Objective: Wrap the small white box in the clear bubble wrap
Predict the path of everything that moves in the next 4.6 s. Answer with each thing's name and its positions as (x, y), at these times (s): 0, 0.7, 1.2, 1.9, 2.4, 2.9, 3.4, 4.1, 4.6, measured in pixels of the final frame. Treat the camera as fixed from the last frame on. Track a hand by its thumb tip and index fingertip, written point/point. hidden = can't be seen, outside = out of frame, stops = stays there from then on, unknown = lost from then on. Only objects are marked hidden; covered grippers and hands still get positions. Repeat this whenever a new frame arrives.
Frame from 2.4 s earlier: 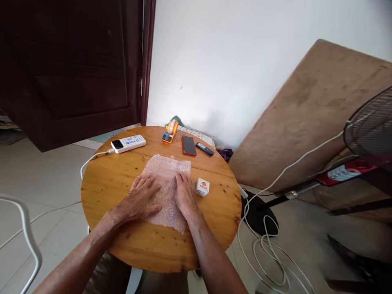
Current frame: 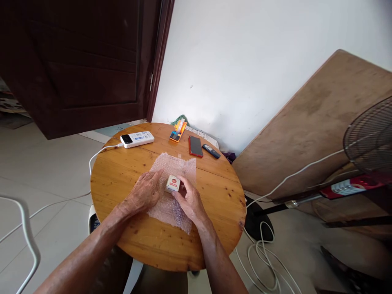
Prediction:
clear bubble wrap sheet: (172, 191) (170, 188) (171, 180) (173, 176) (174, 181) (172, 180) (175, 177) (172, 178) (171, 177)
left hand: (154, 191)/(164, 171) (146, 214)/(161, 203) (164, 191)/(167, 192) (175, 180)/(171, 181) (173, 185)/(171, 186) (172, 185)/(173, 183) (174, 183)/(175, 183) (149, 180)/(153, 175) (152, 180)/(150, 178)
right hand: (175, 193)/(175, 177) (176, 193)/(175, 176) (179, 185)/(177, 174) (186, 184)/(185, 181) (187, 186)/(184, 182) (189, 185)/(186, 180) (172, 193)/(170, 188) (169, 194)/(169, 188) (167, 194)/(165, 187)

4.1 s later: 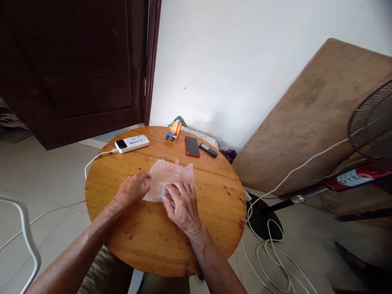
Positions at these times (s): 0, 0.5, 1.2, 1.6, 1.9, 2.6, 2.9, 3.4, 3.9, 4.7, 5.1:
small white box with red logo: (168, 192) (168, 192) (167, 192) (169, 193) (171, 193) (175, 193) (176, 193) (176, 194) (176, 196) (176, 196) hidden
clear bubble wrap sheet: (168, 180) (167, 179) (165, 180) (172, 178) (173, 176) (176, 182) (178, 183) (179, 185) (178, 187) (175, 184) (174, 182)
left hand: (145, 183)/(149, 179) (148, 183)/(146, 181) (149, 188)/(140, 193) (162, 190)/(156, 193) (165, 190)/(164, 194) (169, 194)/(170, 201) (170, 198)/(171, 203) (169, 199)/(171, 202) (172, 202)/(171, 205) (172, 202)/(173, 205) (169, 208)/(174, 208)
right hand: (165, 196)/(164, 190) (162, 196)/(161, 190) (161, 197)/(160, 190) (164, 194)/(163, 187) (169, 200)/(166, 182) (182, 194)/(174, 180) (185, 189)/(179, 179) (191, 189)/(186, 185) (189, 197)/(190, 198) (181, 190)/(183, 183) (177, 189)/(178, 179)

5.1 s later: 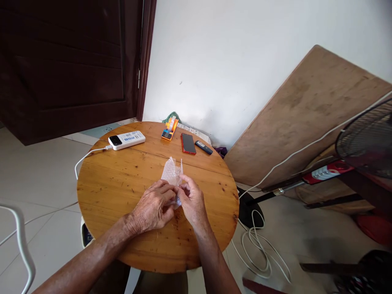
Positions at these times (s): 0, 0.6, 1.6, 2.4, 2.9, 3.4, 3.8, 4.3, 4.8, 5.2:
left hand: (169, 206)/(174, 206) (171, 202)/(175, 202) (172, 192)/(170, 195) (169, 196)/(171, 195) (170, 196)/(172, 196) (171, 197)/(180, 188) (171, 197)/(180, 190) (171, 194)/(179, 189) (168, 192)/(176, 187) (166, 190)/(168, 186)
right hand: (176, 187)/(177, 176) (177, 188)/(176, 177) (175, 199)/(173, 178) (179, 179)/(172, 179) (180, 176)/(173, 174) (175, 176)/(175, 169) (176, 168)/(177, 167) (174, 163)/(174, 164) (176, 164)/(177, 167) (177, 176)/(176, 180)

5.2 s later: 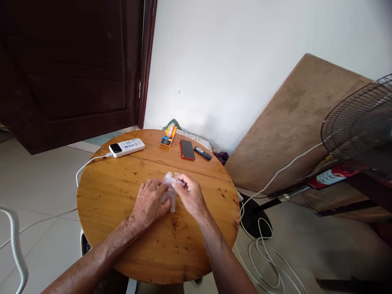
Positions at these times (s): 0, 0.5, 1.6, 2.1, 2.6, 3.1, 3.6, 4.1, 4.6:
small white box with red logo: hidden (169, 199) (166, 202) (167, 204) (167, 206) (167, 209) (168, 210) (166, 208) (164, 207)
clear bubble wrap sheet: (170, 189) (169, 198) (165, 202) (167, 203) (167, 206) (166, 208) (168, 210) (166, 208) (164, 207)
left hand: (164, 196)/(166, 193) (163, 200)/(167, 187) (163, 198)/(163, 199) (170, 203)/(167, 202) (172, 209)/(173, 198) (172, 213)/(174, 200) (173, 215)/(175, 205) (170, 205)/(169, 199) (169, 205)/(167, 192)
right hand: (174, 182)/(174, 186) (176, 207)/(168, 207) (170, 202)/(167, 194) (166, 207)/(167, 192) (168, 203)/(167, 195) (174, 201)/(169, 194) (178, 195)/(173, 196) (174, 198)/(168, 199) (171, 199)/(165, 199)

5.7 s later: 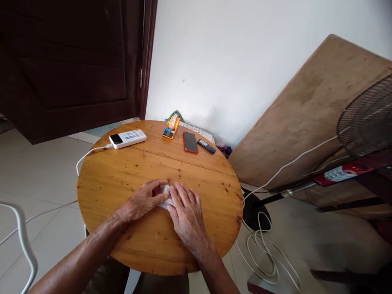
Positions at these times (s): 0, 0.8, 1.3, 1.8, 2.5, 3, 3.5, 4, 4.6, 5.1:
small white box with red logo: (166, 196) (170, 195) (172, 187) stops
clear bubble wrap sheet: (165, 197) (169, 195) (171, 188) stops
left hand: (168, 193)/(168, 184) (164, 199)/(168, 181) (161, 193)/(162, 169) (164, 195)/(164, 169) (162, 195)/(163, 167) (163, 194)/(164, 169) (164, 194)/(164, 169) (162, 194)/(164, 170) (161, 197)/(164, 169) (163, 194)/(163, 171)
right hand: (171, 203)/(168, 186) (172, 208)/(178, 180) (177, 198)/(183, 166) (171, 200)/(176, 172) (173, 198)/(180, 169) (172, 196)/(179, 170) (173, 197)/(178, 170) (171, 197)/(178, 170) (180, 189)/(181, 172) (183, 185)/(180, 176)

